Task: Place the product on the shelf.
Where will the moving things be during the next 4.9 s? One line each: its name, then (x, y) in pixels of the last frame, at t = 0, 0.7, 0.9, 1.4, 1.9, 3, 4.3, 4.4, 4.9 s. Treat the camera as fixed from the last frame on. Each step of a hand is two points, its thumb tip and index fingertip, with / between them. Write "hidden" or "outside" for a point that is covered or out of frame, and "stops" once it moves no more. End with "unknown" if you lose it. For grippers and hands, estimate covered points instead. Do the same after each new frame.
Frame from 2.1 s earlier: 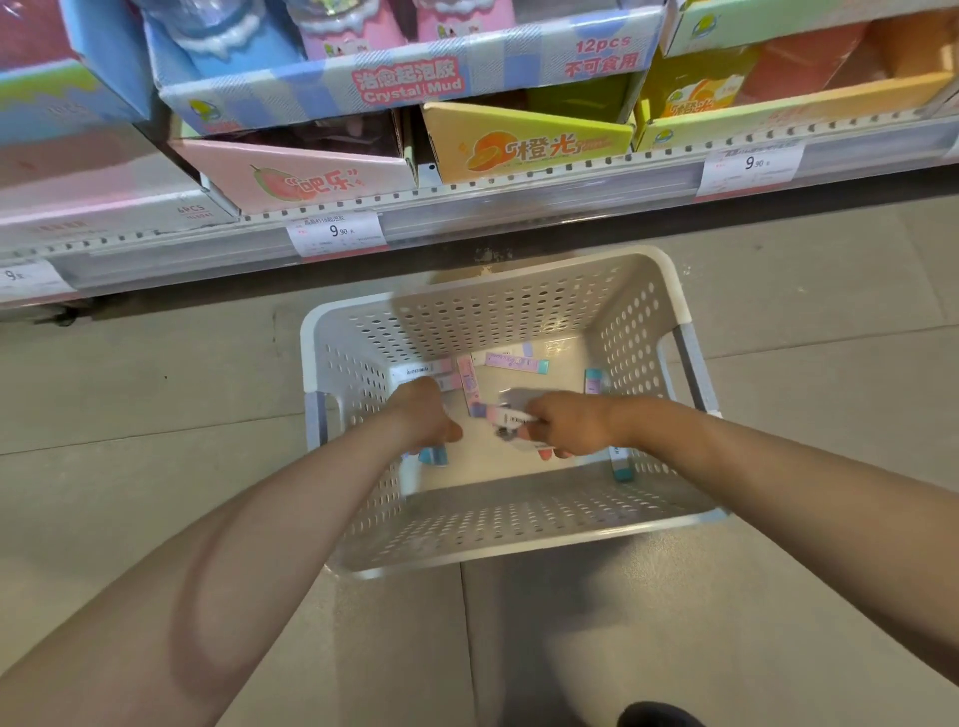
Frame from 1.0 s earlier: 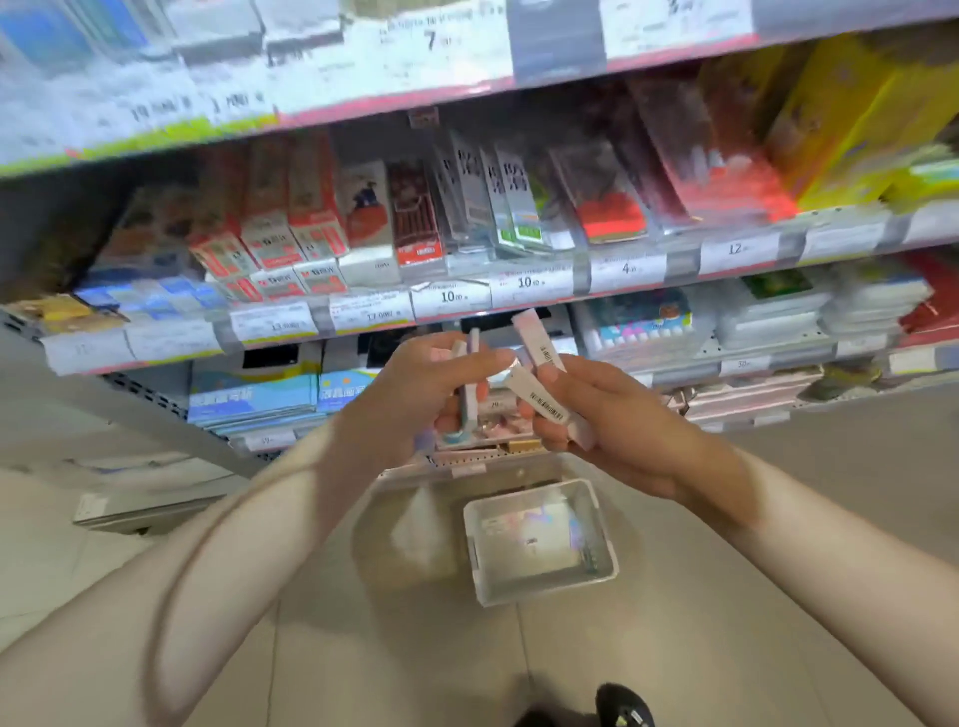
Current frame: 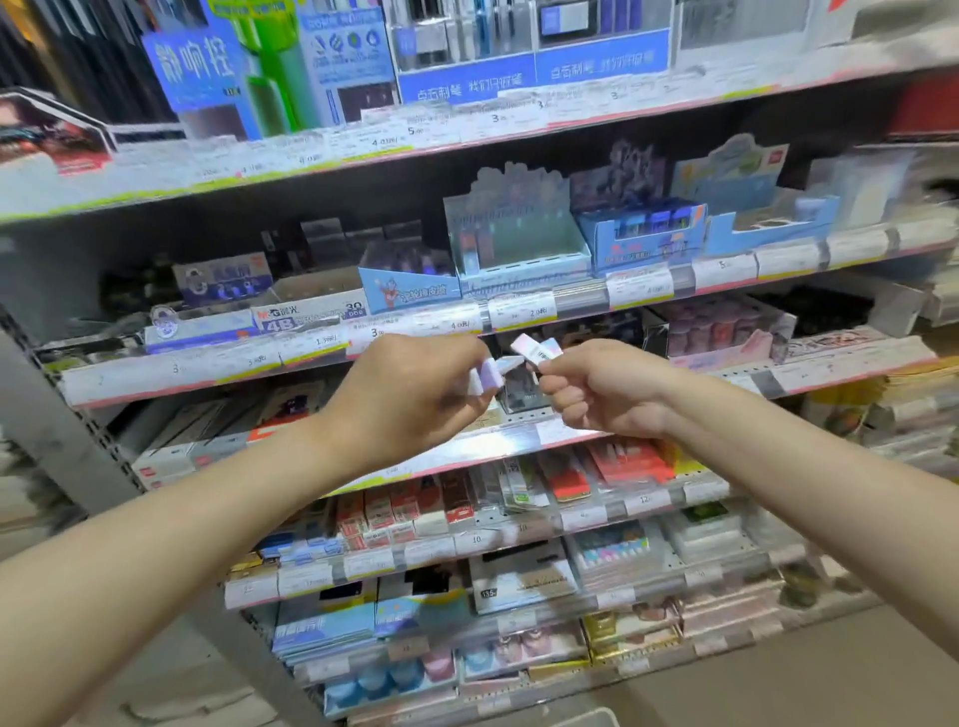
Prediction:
blue and lilac stick eraser: (536, 355) (540, 266) (544, 229) (508, 234) (489, 239) (501, 225) (515, 235) (511, 232) (492, 238)
pink stick eraser: (532, 351) (548, 223) (554, 188) (506, 202) (482, 209) (509, 204) (519, 207) (520, 202) (502, 221)
bunch of pastel stick erasers: (484, 378) (515, 312) (481, 290) (448, 280) (441, 282) (447, 232) (446, 238) (439, 249) (435, 270)
left hand: (490, 379)/(479, 380) (500, 306)/(503, 303) (473, 290)/(486, 251) (471, 285)/(473, 229) (454, 292)/(475, 225) (479, 214)/(467, 231) (475, 240)/(475, 221) (454, 253)/(468, 220) (441, 274)/(474, 226)
right hand: (535, 370)/(543, 369) (534, 247)/(557, 246) (541, 203)/(554, 212) (503, 215)/(501, 212) (479, 217)/(481, 215) (500, 220)/(521, 243) (502, 227)/(498, 228) (504, 215)/(490, 195) (487, 230)/(479, 210)

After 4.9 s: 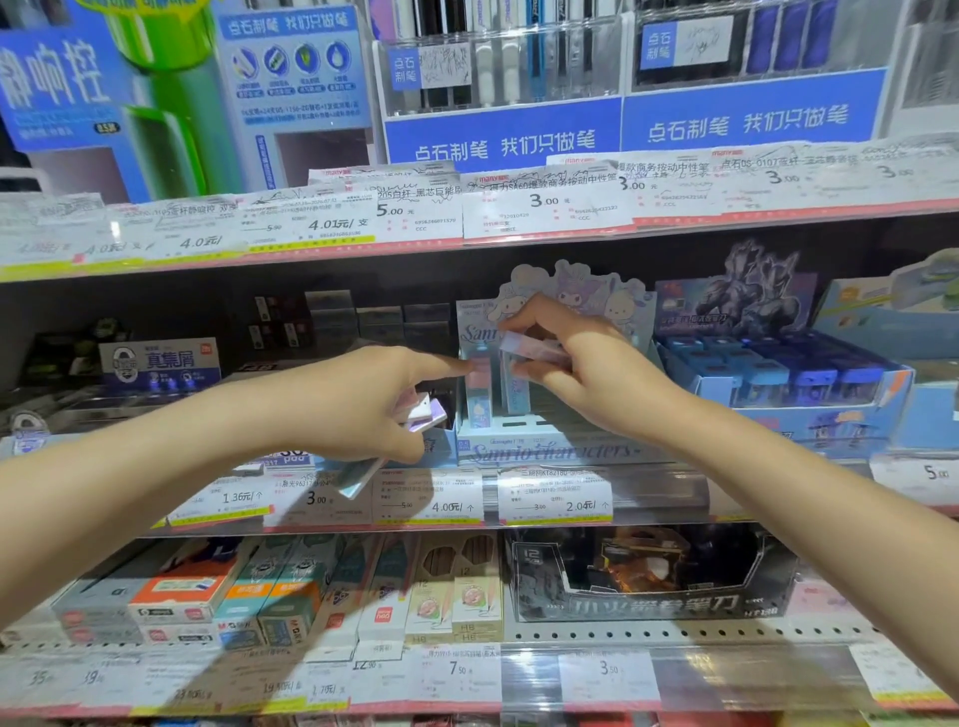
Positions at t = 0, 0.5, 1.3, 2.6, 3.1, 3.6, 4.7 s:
pink stick eraser: (536, 351) (544, 359) (544, 345) (512, 388) hidden hidden (514, 391)
bunch of pastel stick erasers: (415, 418) (413, 424) (416, 419) (411, 424) (428, 386) (439, 396) (437, 418)
purple and teal stick eraser: hidden hidden hidden hidden (452, 367) (487, 388) (555, 338)
blue stick eraser with pink end: hidden hidden hidden hidden hidden (432, 441) (412, 463)
left hand: (422, 427)/(490, 352) (421, 432)/(487, 354) (424, 428)/(487, 352) (424, 433)/(479, 349) (483, 400)/(490, 359) (515, 417)/(496, 413) (465, 428)/(512, 353)
right hand: (511, 362)/(502, 330) (517, 364)/(537, 381) (528, 323)/(520, 348) (519, 369)/(514, 380) (468, 346)/(460, 341) (501, 363)/(491, 365) (551, 329)/(532, 297)

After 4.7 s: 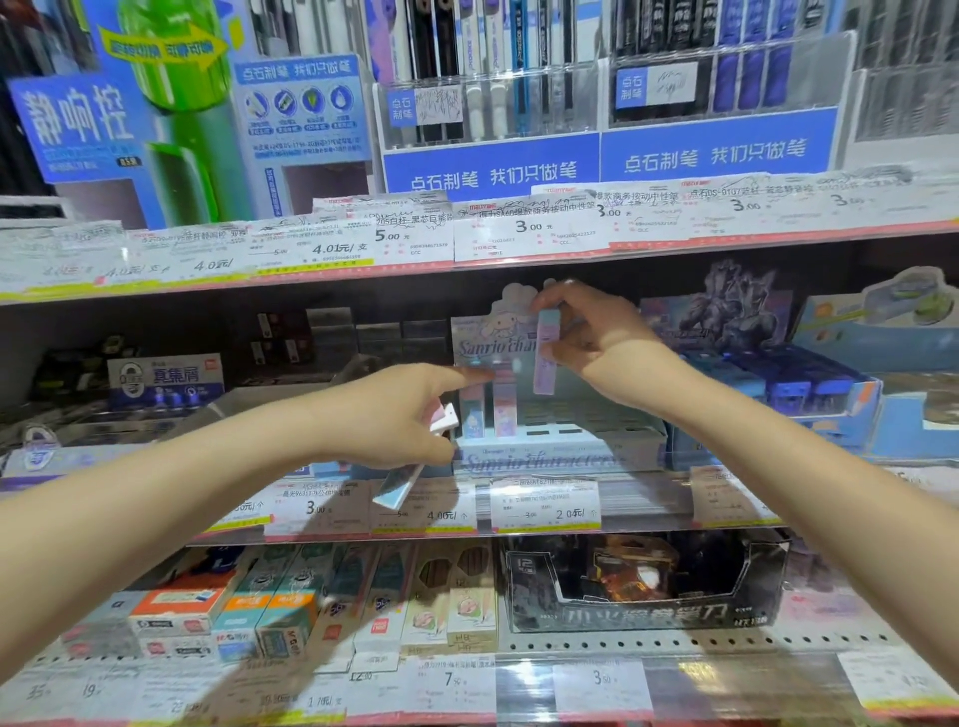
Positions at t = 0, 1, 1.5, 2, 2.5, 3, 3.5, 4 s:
bunch of pastel stick erasers: (432, 429) (423, 428) (425, 424) (438, 371) (425, 352) (459, 371) (461, 405) (461, 402)
purple and teal stick eraser: (545, 352) (533, 385) (531, 388) (530, 388) (529, 388) (528, 388) hidden hidden
blue stick eraser with pink end: (408, 472) (391, 471) (393, 464) (458, 410) (490, 393) (548, 353) (530, 373) (532, 387)
left hand: (458, 438)/(504, 367) (432, 442)/(495, 374) (436, 439)/(495, 369) (486, 348)/(468, 374) (488, 378)/(470, 375) (455, 378)/(492, 363) (446, 404)/(528, 367) (447, 399)/(524, 371)
right hand: (541, 344)/(522, 314) (561, 356)/(537, 355) (555, 357)/(522, 355) (459, 381)/(492, 381) (481, 423)/(504, 347) (536, 360)/(539, 304) (534, 374)/(510, 333) (557, 366)/(521, 360)

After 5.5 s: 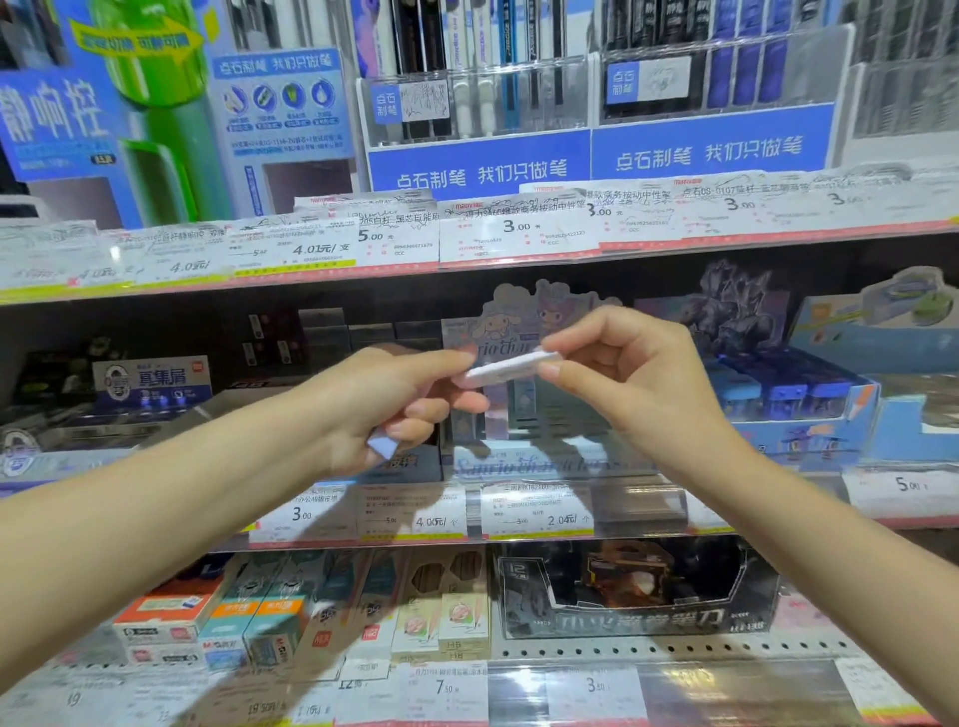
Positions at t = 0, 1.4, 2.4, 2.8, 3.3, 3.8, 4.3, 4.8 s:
pink and lilac stick eraser: hidden hidden (432, 370) (438, 425) (493, 387) (549, 363) (530, 385) (527, 399)
left hand: (472, 359)/(477, 392) (433, 413)/(514, 373) (465, 403)/(486, 343) (483, 414)/(516, 384) (475, 390)/(469, 373) (450, 453)/(508, 384) (448, 450)/(514, 397) (439, 441)/(508, 393)
right hand: (535, 371)/(544, 355) (523, 363)/(522, 372) (504, 348)/(493, 333) (466, 387)/(470, 378) (514, 390)/(519, 371) (541, 364)/(524, 312) (522, 385)/(527, 344) (539, 369)/(514, 380)

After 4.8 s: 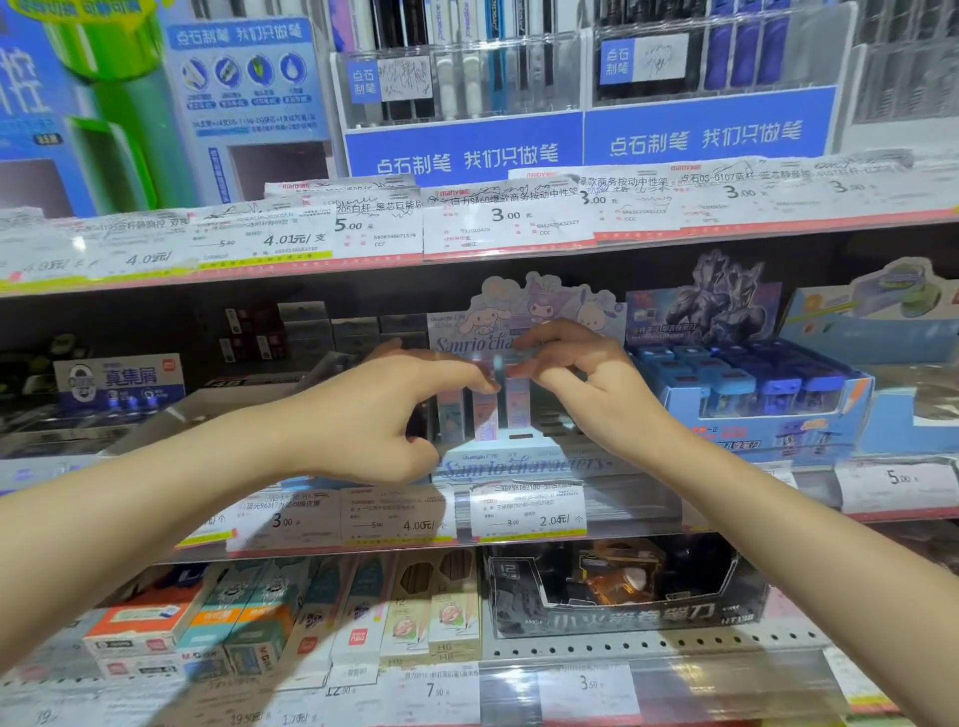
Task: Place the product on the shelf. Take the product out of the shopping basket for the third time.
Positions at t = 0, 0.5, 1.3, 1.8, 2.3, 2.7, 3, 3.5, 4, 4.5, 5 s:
left hand: (426, 442)/(498, 390) (489, 417)/(507, 378) outside outside outside outside outside outside outside outside outside
right hand: (530, 365)/(504, 376) (544, 372)/(524, 329) outside outside outside outside outside outside outside outside outside

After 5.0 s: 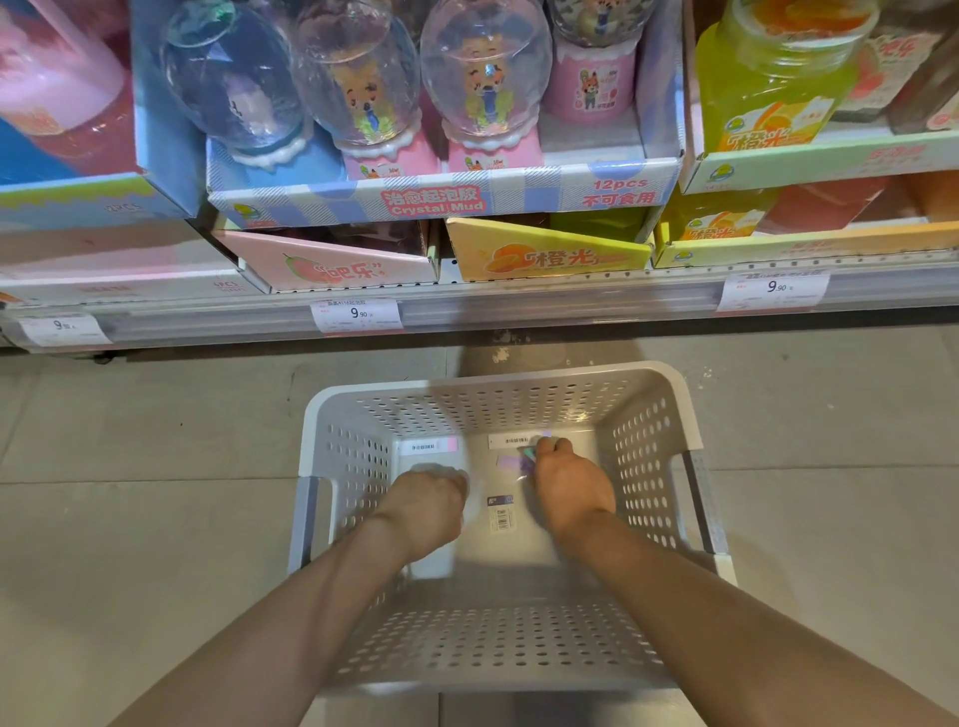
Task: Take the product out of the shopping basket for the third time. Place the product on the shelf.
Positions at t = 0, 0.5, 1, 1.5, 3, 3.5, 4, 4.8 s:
teal and lilac stick erasers: (529, 453) (521, 462) (509, 464) (513, 446) hidden hidden hidden hidden
left hand: (445, 495)/(451, 479) (415, 519)/(420, 487) (429, 484)/(437, 467) (446, 450)/(451, 428) unknown
right hand: (556, 463)/(550, 444) (545, 468)/(542, 451) (538, 463)/(533, 448) (531, 462)/(532, 455) unknown

